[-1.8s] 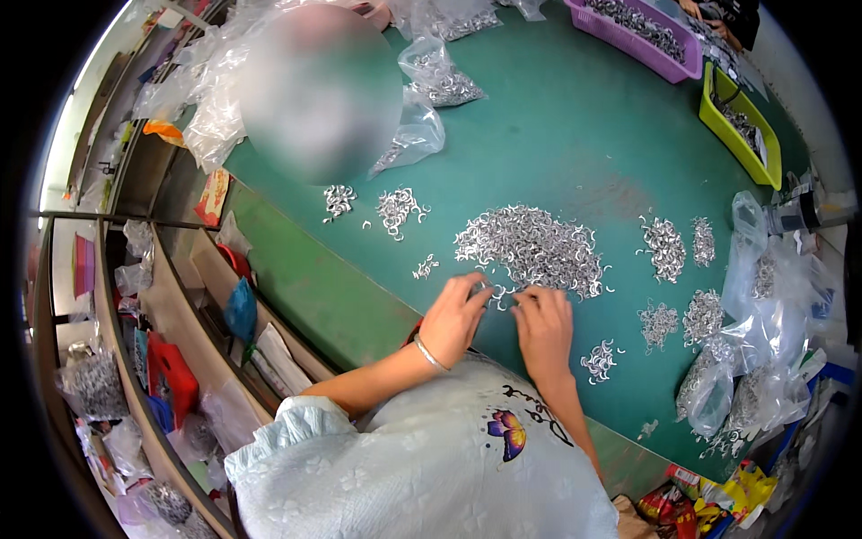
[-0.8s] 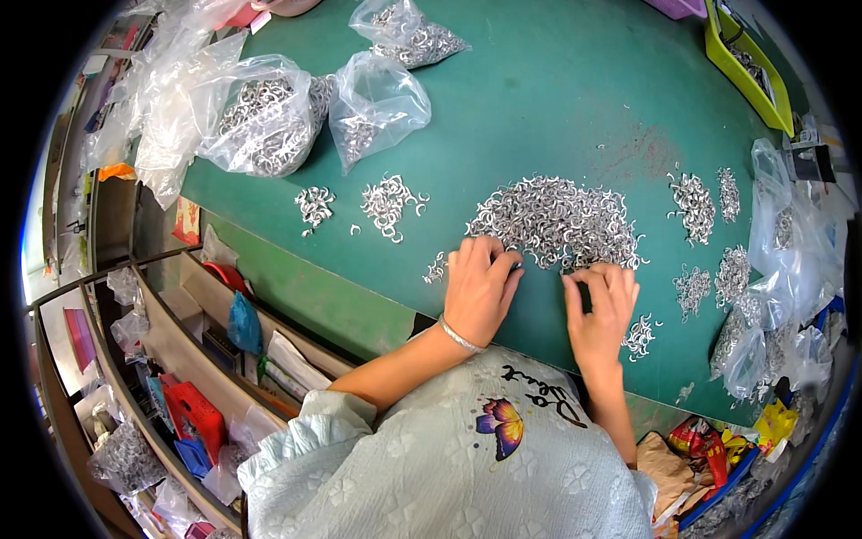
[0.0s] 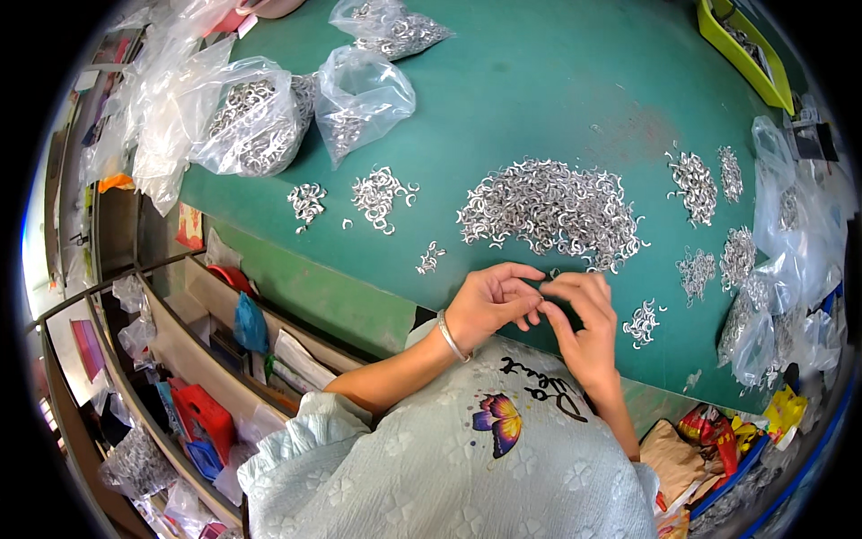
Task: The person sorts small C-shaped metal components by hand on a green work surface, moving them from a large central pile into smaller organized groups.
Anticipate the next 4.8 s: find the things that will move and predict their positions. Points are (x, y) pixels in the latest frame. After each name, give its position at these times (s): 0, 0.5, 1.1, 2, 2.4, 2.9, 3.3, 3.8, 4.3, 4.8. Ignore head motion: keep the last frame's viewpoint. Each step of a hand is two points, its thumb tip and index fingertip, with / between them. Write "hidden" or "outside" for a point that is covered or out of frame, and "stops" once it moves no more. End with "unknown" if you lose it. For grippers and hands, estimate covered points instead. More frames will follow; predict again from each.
left hand: (534, 299)/(542, 279) (537, 304)/(544, 293) (481, 287)/(477, 264) (447, 261)/(451, 247) (474, 275)/(483, 257) (486, 284)/(497, 258) (497, 298)/(509, 273) (479, 292)/(486, 263) (488, 295)/(493, 278) (482, 294)/(491, 281)
right hand: (545, 304)/(550, 290) (590, 312)/(594, 308) (520, 259)/(524, 228) (524, 282)/(529, 254) (515, 300)/(520, 261) (518, 271)/(520, 229) (520, 324)/(524, 283) (496, 346)/(497, 292) (512, 359)/(513, 304) (543, 355)/(557, 318)

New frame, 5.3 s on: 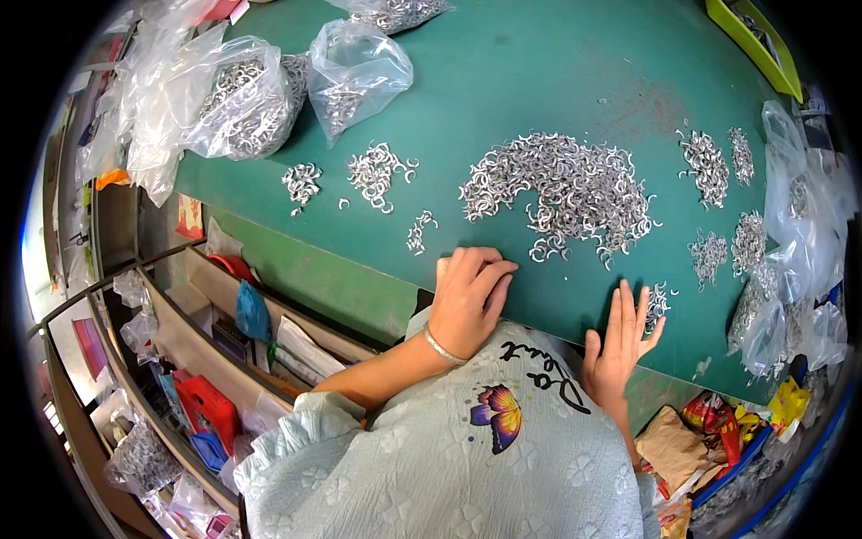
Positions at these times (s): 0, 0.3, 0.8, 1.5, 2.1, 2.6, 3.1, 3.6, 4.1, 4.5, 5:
small C-shaped metal piece: hidden hidden hidden hidden (516, 259) (504, 254) (449, 241) stops
few small C-shaped metal pieces: (608, 292) (624, 295) (624, 295) (624, 295) (624, 295) (624, 295) (624, 295) (623, 294) (638, 294) (638, 294) hidden
left hand: (502, 281)/(513, 267) (502, 280)/(513, 267) (493, 272)/(505, 259) (519, 285)/(527, 261) (510, 273)/(513, 251) (502, 278)/(505, 254) (508, 297)/(507, 283) (482, 268)/(490, 252) (532, 270)/(551, 241) (529, 279)/(543, 260) (524, 276)/(538, 255)
right hand: (576, 327)/(609, 287) (530, 346)/(530, 307) (536, 352)/(534, 323) (529, 328)/(538, 290) (542, 306)/(544, 269) (519, 335)/(533, 274) (529, 339)/(546, 278) (563, 336)/(600, 291) (543, 309)/(576, 258) (534, 331)/(558, 278) (586, 313)/(610, 274)

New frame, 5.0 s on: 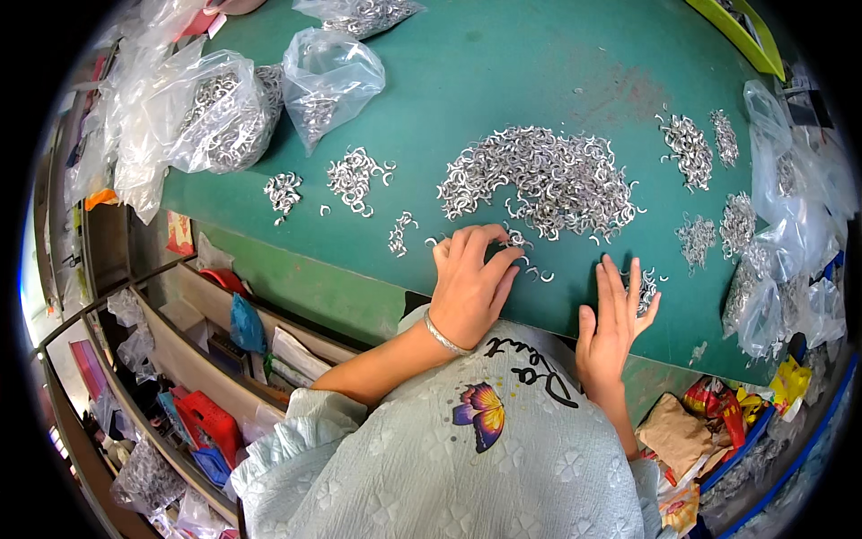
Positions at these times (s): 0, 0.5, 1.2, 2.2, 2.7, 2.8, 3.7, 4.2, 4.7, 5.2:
left hand: (509, 272)/(522, 249) (507, 269)/(518, 244) (503, 269)/(512, 245) (495, 271)/(501, 250) (493, 281)/(502, 266) (486, 276)/(496, 262) (498, 282)/(508, 267) (516, 308)/(531, 284) (508, 306)/(519, 286) (508, 263)/(522, 234)
right hand: (575, 305)/(597, 264) (581, 305)/(606, 266) (543, 319)/(551, 289) (524, 304)/(529, 268) (517, 315)/(524, 270) (509, 319)/(515, 269) (524, 341)/(529, 302) (551, 289)/(561, 283) (539, 270)/(548, 263) (518, 304)/(525, 292)

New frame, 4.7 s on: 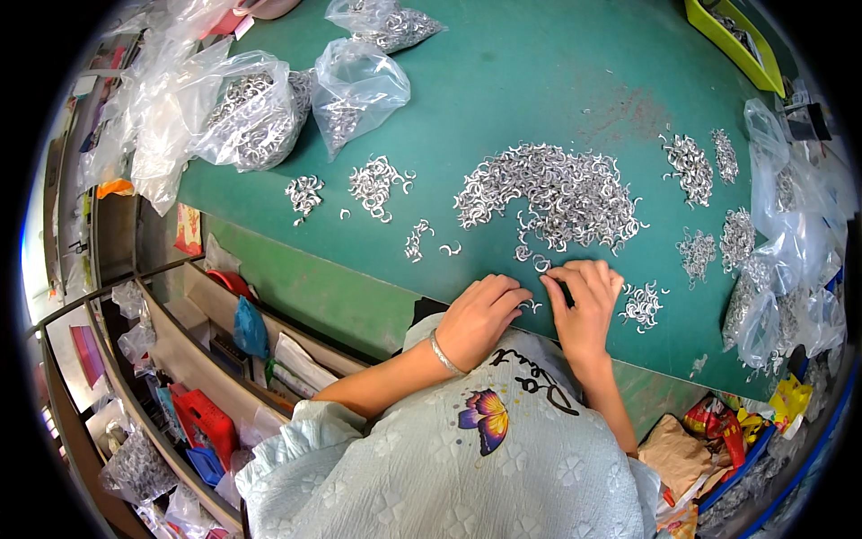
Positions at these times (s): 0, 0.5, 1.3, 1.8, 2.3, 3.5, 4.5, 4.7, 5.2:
left hand: (515, 315)/(526, 296) (516, 274)/(531, 246) (516, 266)/(526, 251) (493, 256)/(502, 237) (503, 282)/(503, 274) (490, 272)/(493, 252) (433, 261)/(428, 240) (437, 259)/(426, 234) (450, 268)/(449, 249)
right hand: (546, 282)/(555, 275) (525, 315)/(532, 303) (548, 281)/(554, 261) (534, 274)/(538, 253) (534, 277)/(534, 257) (513, 280)/(515, 258) (502, 281)/(500, 268) stops

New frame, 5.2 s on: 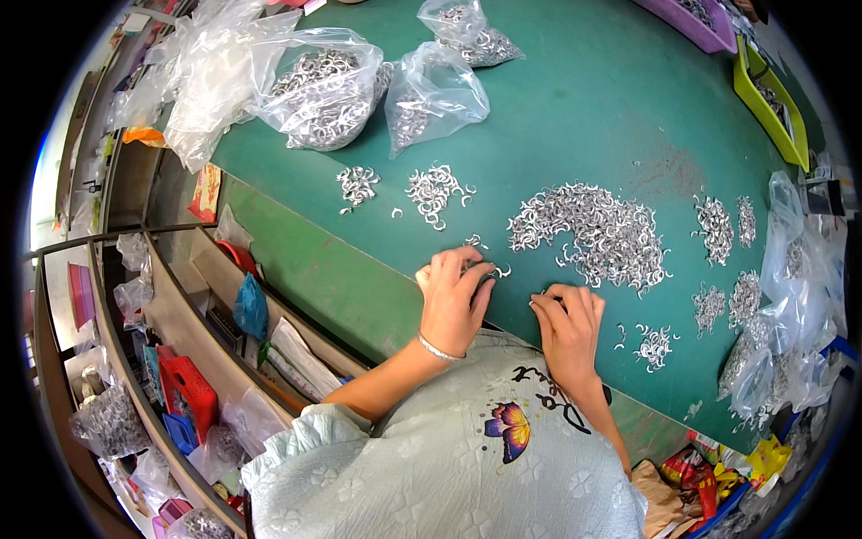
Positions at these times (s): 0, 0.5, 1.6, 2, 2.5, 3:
left hand: (487, 285)/(491, 267) (511, 294)/(519, 272) (514, 295)/(527, 280) (455, 211)/(460, 198) (494, 261)/(502, 246) (544, 313)/(555, 298)

